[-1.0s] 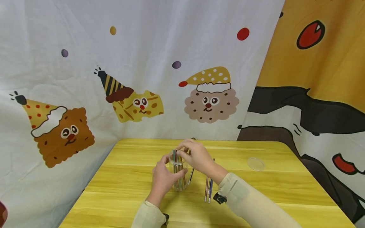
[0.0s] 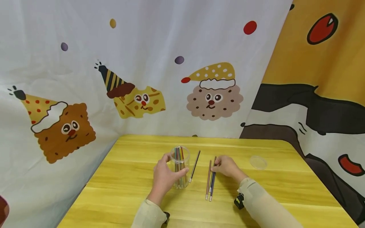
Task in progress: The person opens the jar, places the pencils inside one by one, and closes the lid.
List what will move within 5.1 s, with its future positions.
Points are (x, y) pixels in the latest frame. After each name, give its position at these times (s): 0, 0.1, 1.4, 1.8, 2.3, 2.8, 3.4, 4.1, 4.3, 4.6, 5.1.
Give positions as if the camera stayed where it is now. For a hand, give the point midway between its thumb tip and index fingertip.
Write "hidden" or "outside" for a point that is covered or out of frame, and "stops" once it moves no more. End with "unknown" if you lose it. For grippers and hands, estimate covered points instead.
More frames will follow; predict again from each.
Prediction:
purple pencil: (213, 182) (213, 182) (234, 165) (205, 138) (187, 166) (184, 167) hidden hidden hidden hidden hidden
dark striped pencil: (213, 174) (213, 174) (213, 174) (213, 174) (213, 174) (213, 174) (213, 174) (222, 176) (226, 176) stops
right hand: (215, 168) (215, 168) (229, 149) (210, 118) (183, 146) (182, 150) (215, 150) (221, 163) stops

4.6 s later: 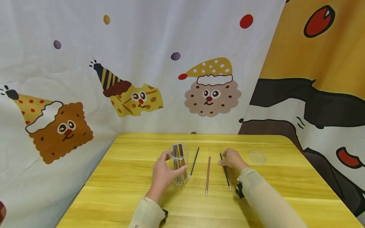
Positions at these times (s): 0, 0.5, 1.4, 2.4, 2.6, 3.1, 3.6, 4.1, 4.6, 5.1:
dark striped pencil: (225, 172) (227, 173) (208, 124) (179, 161) (179, 162) (179, 162) (180, 162) hidden hidden hidden
right hand: (223, 160) (223, 161) (216, 112) (177, 152) (177, 155) (178, 153) (179, 149) (202, 140) (214, 150) (214, 153)

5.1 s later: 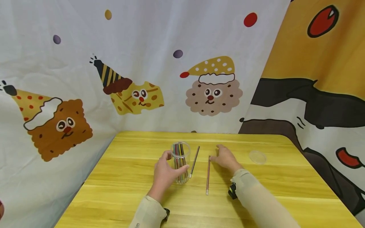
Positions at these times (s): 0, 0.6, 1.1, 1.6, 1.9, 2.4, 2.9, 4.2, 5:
red pencil: (208, 175) (209, 174) (209, 174) (214, 175) (210, 148) (185, 144) (181, 162) (181, 161) hidden
left hand: (183, 160) (182, 160) (183, 160) (183, 160) (183, 160) (183, 161) (183, 160) (185, 153) (185, 155)
right hand: (215, 152) (211, 153) (206, 154) (206, 162) (206, 133) (188, 129) (178, 149) (199, 135) (195, 151)

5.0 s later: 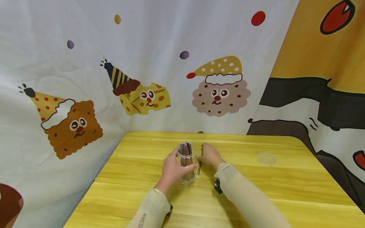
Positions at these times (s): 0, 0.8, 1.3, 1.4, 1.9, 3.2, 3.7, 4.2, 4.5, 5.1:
black striped pencil: (200, 163) (212, 136) hidden hidden (184, 160) (193, 172) hidden hidden hidden hidden
left hand: (191, 155) (191, 155) (191, 156) (191, 157) (192, 157) (192, 159) (191, 159) (189, 160) (188, 161) (188, 163)
right hand: (202, 152) (213, 122) (202, 115) (200, 116) (187, 144) (190, 151) (210, 175) (253, 163) (267, 157) (265, 156)

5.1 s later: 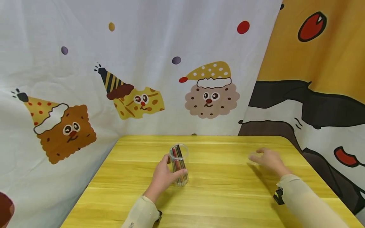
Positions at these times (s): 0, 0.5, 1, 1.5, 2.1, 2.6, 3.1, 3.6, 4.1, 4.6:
round clear lid: (257, 157) (252, 154) (205, 140) (178, 151) (177, 151) (178, 149) (179, 149) stops
right hand: (255, 155) (251, 155) (204, 142) (175, 154) (172, 155) (171, 153) (172, 152) (174, 153) (176, 153) (178, 154)

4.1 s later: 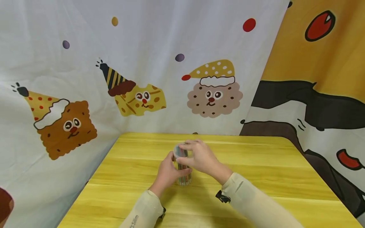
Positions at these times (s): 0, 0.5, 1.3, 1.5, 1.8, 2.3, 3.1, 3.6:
left hand: (187, 160) (189, 161) (192, 164) (194, 165) (194, 163) (194, 164) (194, 170) unknown

